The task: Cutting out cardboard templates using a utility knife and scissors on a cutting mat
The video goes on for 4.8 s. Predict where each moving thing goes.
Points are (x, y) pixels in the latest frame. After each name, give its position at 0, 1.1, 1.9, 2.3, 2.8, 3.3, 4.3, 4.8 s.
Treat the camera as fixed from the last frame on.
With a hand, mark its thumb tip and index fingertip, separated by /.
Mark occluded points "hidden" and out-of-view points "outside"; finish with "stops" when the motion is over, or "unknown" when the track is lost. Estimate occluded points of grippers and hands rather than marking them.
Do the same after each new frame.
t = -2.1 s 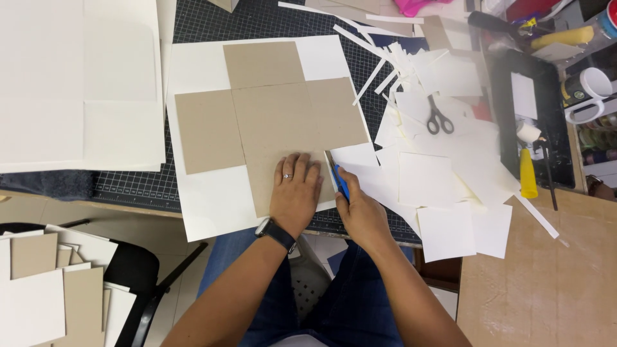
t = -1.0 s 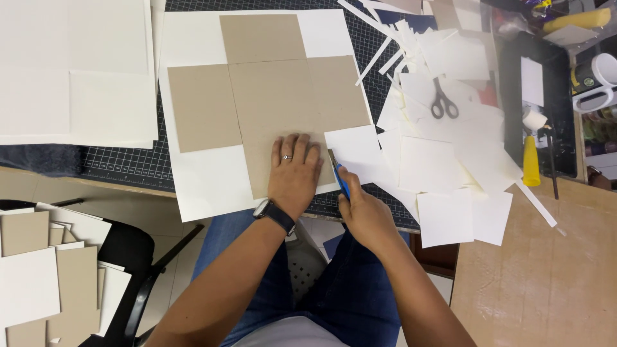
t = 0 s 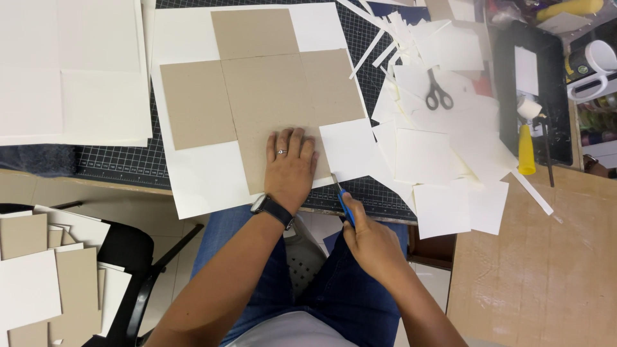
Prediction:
cross-shaped cardboard template on white paper: (266, 96) (265, 111) (262, 115) stops
blue utility knife: (345, 203) (426, 184) (374, 111) (365, 111) (361, 109) (364, 131) (366, 170) (365, 184)
white paper square offcut: (349, 148) (395, 167) (401, 125) stops
left hand: (316, 156)/(310, 142) (314, 189)/(315, 177) (341, 122)/(342, 105) (343, 123)/(341, 107) stops
right hand: (348, 229)/(345, 200) (421, 199)/(426, 177) (367, 126)/(373, 102) (362, 124)/(365, 102) (360, 123)/(360, 104) (361, 146)/(362, 126) (365, 188)/(365, 167) (365, 201)/(367, 178)

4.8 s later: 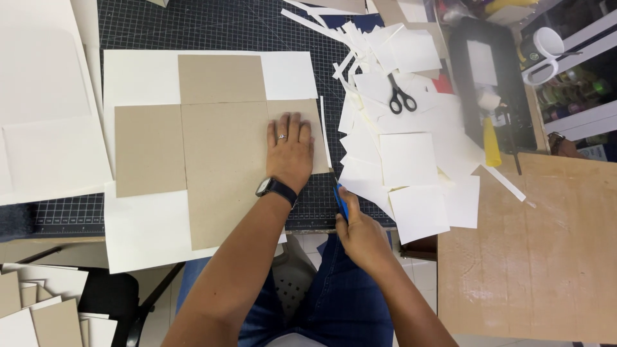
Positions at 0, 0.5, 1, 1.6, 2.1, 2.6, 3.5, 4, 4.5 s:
cross-shaped cardboard template on white paper: (226, 144) (226, 144) (230, 144) (258, 96) stops
blue utility knife: (340, 199) (347, 207) (359, 168) (331, 183) (266, 175) (262, 174) (270, 180) (278, 198) (289, 215)
thin white paper strip: (325, 132) (325, 132) (342, 138) hidden hidden hidden hidden hidden hidden
left hand: (312, 140)/(306, 125) (314, 142)/(311, 127) (206, 256)/(217, 231) (292, 181)/(293, 184) (241, 159)/(240, 145) stops
right hand: (342, 216)/(341, 192) (347, 223)/(347, 199) (358, 182)/(358, 159) (327, 201)/(333, 167) (265, 193)/(265, 160) (266, 191)/(264, 161) (278, 200)/(273, 173) (287, 220)/(281, 192) (296, 238)/(290, 208)

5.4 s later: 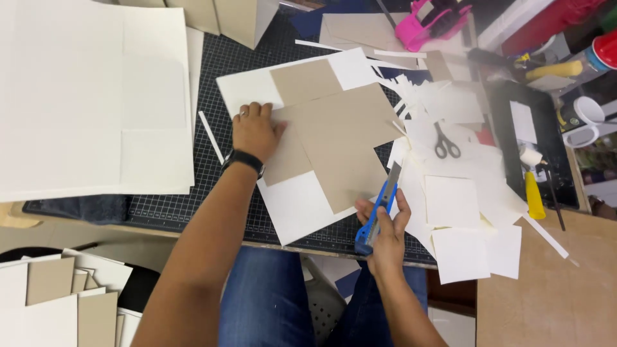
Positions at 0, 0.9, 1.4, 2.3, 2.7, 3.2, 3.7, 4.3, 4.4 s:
cross-shaped cardboard template on white paper: (326, 128) (332, 145) (313, 143) (296, 147) stops
blue utility knife: (380, 210) (409, 172) (389, 145) (361, 200) (358, 197) (365, 213) (376, 237) (396, 246) (403, 233)
white paper square offcut: hidden (391, 203) (390, 197) (381, 186) (381, 186) (381, 186) (381, 186) (384, 194) (389, 195)
left hand: (284, 127)/(269, 108) (316, 227)/(307, 204) (322, 252)/(316, 231) (346, 216)/(341, 199) (349, 219)/(341, 197) (349, 218)/(341, 196) (349, 217)/(339, 198) (350, 215)/(351, 195) (356, 214)/(356, 196)
right hand: (383, 211)/(398, 193) (407, 172)/(422, 154) (387, 143)/(399, 125) (362, 215)/(360, 190) (361, 211)/(357, 193) (371, 229)/(363, 209) (383, 257)/(375, 234) (397, 266)/(397, 233) (403, 254)/(400, 228)

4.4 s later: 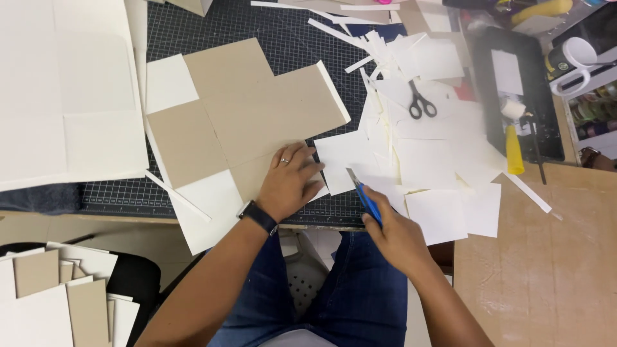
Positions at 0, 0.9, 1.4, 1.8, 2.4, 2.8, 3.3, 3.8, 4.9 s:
cross-shaped cardboard template on white paper: (249, 119) (247, 147) stops
blue utility knife: (366, 200) (369, 138) (346, 126) (342, 124) (344, 137) (349, 158) (353, 179) (359, 198) (345, 196)
white paper square offcut: (345, 161) (389, 161) stops
thin white paper strip: (334, 92) (343, 131) (339, 127) (339, 127) (339, 127) (339, 127) (339, 127) (354, 130) hidden
left hand: (322, 185)/(321, 166) (340, 156)/(340, 137) (340, 155)/(337, 130) (337, 150)/(330, 131) (334, 146)/(325, 131) (333, 147)/(325, 132) (333, 145)/(325, 132) (333, 145)/(326, 132) (248, 251)/(238, 227)
right hand: (367, 222)/(364, 195) (363, 154)/(369, 130) (344, 138)/(343, 116) (341, 137)/(340, 120) (345, 153)/(343, 135) (351, 172)/(348, 156) (355, 196)/(353, 177) (360, 214)/(358, 194) (341, 207)/(350, 177)

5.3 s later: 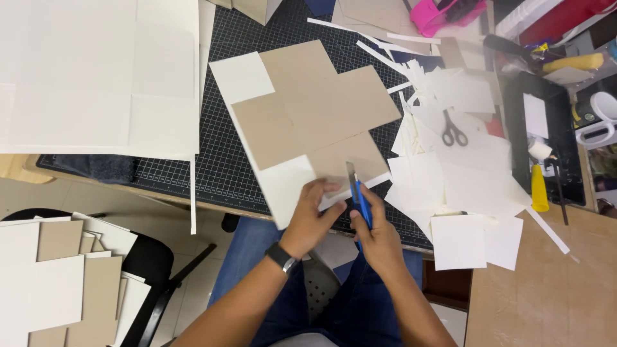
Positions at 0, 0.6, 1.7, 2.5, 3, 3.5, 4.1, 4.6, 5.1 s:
cross-shaped cardboard template on white paper: (314, 114) (313, 110) (313, 110) (313, 110) (313, 110) (313, 110) (319, 105) (260, 121) (276, 131)
blue utility knife: (360, 198) (324, 178) (320, 177) (337, 203) (348, 222) (371, 200) (364, 168) (374, 179) (337, 184)
white paper square offcut: hidden hidden hidden hidden hidden (298, 187) (296, 184) (331, 181) (361, 172)
left hand: (344, 203)/(338, 187) (297, 161)/(297, 152) (295, 161)/(294, 152) (295, 161)/(295, 152) (295, 159)/(295, 149) (269, 137)/(258, 126) (264, 108)/(250, 106) (256, 202)/(251, 200) (315, 193)/(318, 186)
right hand: (355, 214)/(363, 187) (322, 194)/(323, 168) (327, 194)/(322, 175) (344, 225)/(338, 201) (355, 246)/(350, 217) (369, 215)/(371, 191) (359, 182)/(368, 159) (370, 185)/(382, 163) (336, 199)/(338, 176)

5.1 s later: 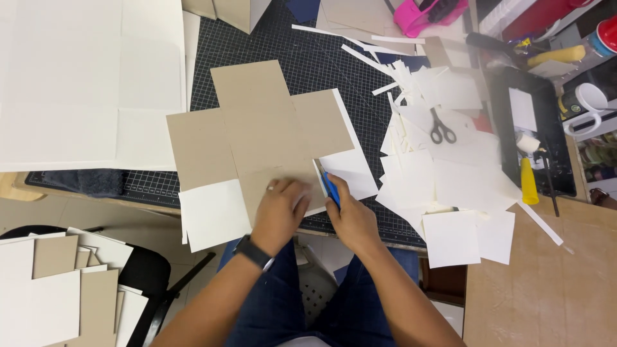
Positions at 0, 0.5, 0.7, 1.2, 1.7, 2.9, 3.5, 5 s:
cross-shaped cardboard template on white paper: (265, 137) (263, 133) (263, 133) (263, 133) (263, 133) (250, 146) stops
blue utility knife: (329, 187) (326, 184) (326, 182) (329, 194) (339, 222) (393, 191) (342, 129) (349, 179)
white paper square offcut: (351, 173) (346, 173) (346, 173) (346, 173) (346, 173) (385, 181) (391, 165) (391, 165)
left hand: (307, 197)/(309, 189) (308, 184)/(309, 174) (309, 184)/(309, 174) (308, 183)/(307, 174) (308, 184)/(307, 174) (314, 182)/(311, 172) (323, 144)/(321, 132) (322, 142)/(320, 133)
right hand: (328, 202)/(329, 179) (328, 198)/(326, 175) (329, 196)/(326, 177) (332, 212)/(328, 192) (342, 241)/(339, 219) (386, 206)/(392, 184) (340, 140)/(341, 120) (350, 196)/(347, 178)

